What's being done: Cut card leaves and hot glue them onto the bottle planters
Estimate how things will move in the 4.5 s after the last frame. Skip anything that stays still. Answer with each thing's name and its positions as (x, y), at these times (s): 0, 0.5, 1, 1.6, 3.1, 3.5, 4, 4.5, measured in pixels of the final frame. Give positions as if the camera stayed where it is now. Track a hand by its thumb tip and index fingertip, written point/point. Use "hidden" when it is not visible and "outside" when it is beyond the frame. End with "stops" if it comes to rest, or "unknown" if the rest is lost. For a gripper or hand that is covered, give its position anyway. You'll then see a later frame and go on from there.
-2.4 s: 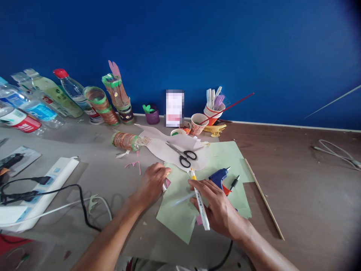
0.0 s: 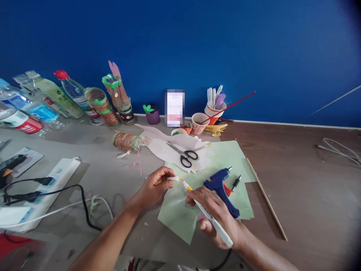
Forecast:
white marker with yellow band: (207, 215) (204, 216) (209, 220) (206, 212) hidden (250, 207) stops
translucent marker cap: (174, 178) (174, 181) (177, 196) (178, 189) hidden hidden hidden hidden
black-handled scissors: (183, 154) (183, 154) (183, 154) (183, 154) (183, 154) (181, 154) (197, 165) (219, 156)
left hand: (174, 181)/(174, 177) (175, 182)/(176, 179) (180, 198)/(182, 197) (176, 186)/(182, 186) (168, 173)/(171, 174) (168, 175)/(173, 176) (170, 175)/(173, 176) (180, 182)/(182, 184)
right hand: (203, 229)/(186, 197) (200, 231)/(181, 198) (204, 226)/(182, 205) (198, 213)/(180, 198) (202, 166)/(196, 160) (182, 160)/(184, 154) (200, 175)/(192, 164) (220, 164)/(210, 155)

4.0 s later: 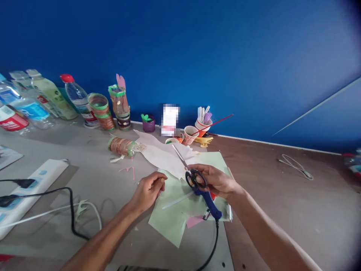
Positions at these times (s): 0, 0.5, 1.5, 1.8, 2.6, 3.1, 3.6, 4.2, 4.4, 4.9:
black-handled scissors: (188, 170) (207, 162) (201, 151) (201, 157) (217, 169) (227, 179) (196, 211) (192, 215) (190, 213) (184, 206)
white paper sheet: (166, 156) (166, 156) (166, 156) (168, 161) (174, 166) (172, 165) (168, 159) stops
left hand: (164, 179)/(166, 180) (172, 186)/(174, 188) (177, 190)/(176, 192) (179, 190)/(181, 193) (178, 190)/(178, 194) (174, 185)/(174, 185) (176, 185)/(171, 187) stops
right hand: (191, 178)/(184, 170) (208, 168)/(200, 162) (200, 156)/(198, 149) (196, 159)/(197, 152) (210, 177)/(211, 168) (225, 192)/(213, 176) (205, 224)/(188, 219) (193, 222)/(187, 227) (191, 218)/(185, 223) (185, 208)/(178, 215)

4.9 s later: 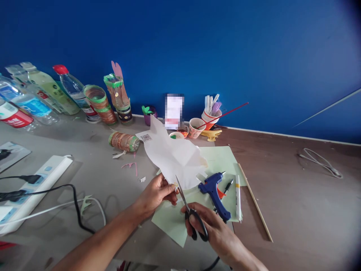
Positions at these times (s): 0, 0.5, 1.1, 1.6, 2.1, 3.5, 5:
left hand: (181, 185)/(175, 185) (180, 185)/(176, 181) (181, 186)/(177, 181) (182, 187)/(177, 182) (181, 188)/(176, 184) (181, 189)/(176, 185) (175, 186)/(177, 177)
right hand: (189, 212)/(181, 216) (187, 210)/(179, 213) (188, 209)/(178, 212) (186, 208)/(176, 210) (184, 206)/(174, 209) (183, 209)/(174, 214) (191, 215)/(184, 209)

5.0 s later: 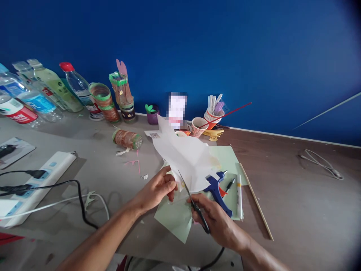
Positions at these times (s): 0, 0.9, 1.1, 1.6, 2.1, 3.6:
black-handled scissors: (192, 202) (191, 205) (190, 203) (188, 209) (186, 208) (188, 197)
white paper sheet: (183, 155) (180, 154) (176, 155) (178, 155) (176, 157) (174, 156)
left hand: (178, 183)/(180, 175) (173, 174)/(170, 176) (174, 173)/(168, 177) (177, 174)/(170, 178) (177, 175)/(170, 178) (183, 180)/(179, 185)
right hand: (193, 211)/(187, 206) (192, 213)/(185, 210) (195, 216)/(184, 209) (184, 215)/(182, 202) (182, 216)/(182, 201) (188, 205)/(187, 190)

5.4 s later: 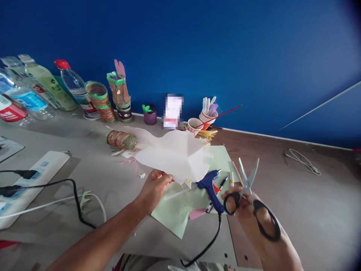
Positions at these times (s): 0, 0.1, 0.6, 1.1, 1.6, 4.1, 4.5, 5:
black-handled scissors: (248, 190) (240, 179) (202, 165) (202, 162) (203, 163) hidden (203, 149) (220, 167)
white paper sheet: (172, 154) (173, 155) (164, 155) (170, 152) (170, 153) (203, 139) (200, 137) (208, 154)
left hand: (174, 175)/(168, 180) (174, 176)/(170, 177) (170, 171)/(169, 171) (184, 180)/(183, 187) (183, 184)/(179, 193) (177, 173)/(176, 176) (178, 175)/(176, 177) (179, 177)/(178, 180)
right hand: (262, 205)/(230, 194) (250, 180)/(224, 177) (192, 176)/(195, 168) (195, 171)/(193, 164) (196, 170)/(195, 162) unknown

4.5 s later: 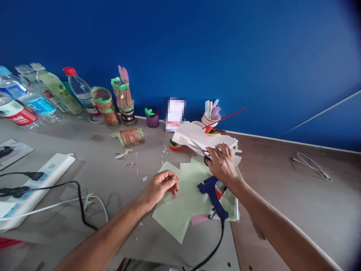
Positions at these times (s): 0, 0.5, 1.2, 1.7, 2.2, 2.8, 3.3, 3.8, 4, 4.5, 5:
black-handled scissors: (205, 153) (224, 171) (209, 180) (190, 187) (187, 187) (192, 183) (193, 182) (185, 190) (183, 191) stops
white paper sheet: (203, 141) (211, 158) (217, 150) stops
small yellow-and-white paper cutout: (171, 179) (177, 180) (175, 184) (172, 176) (183, 188) (183, 191) (184, 192) (173, 174) stops
left hand: (180, 179)/(178, 182) (181, 182)/(180, 184) (180, 178)/(176, 179) (177, 175)/(175, 175) (188, 188)/(187, 193) (187, 191)/(183, 191) (188, 194)/(182, 192) (177, 174)/(172, 174) (177, 175)/(172, 174) (180, 179)/(175, 177) (179, 179)/(174, 178)
right hand: (210, 157)/(204, 149) (233, 172)/(223, 166) (211, 190)/(201, 178) (190, 196)/(186, 183) (196, 199)/(187, 182) (191, 193)/(187, 180) (189, 190)/(188, 179) (186, 201)/(184, 190) (185, 203)/(182, 193) (182, 205)/(179, 194) (183, 203)/(180, 196)

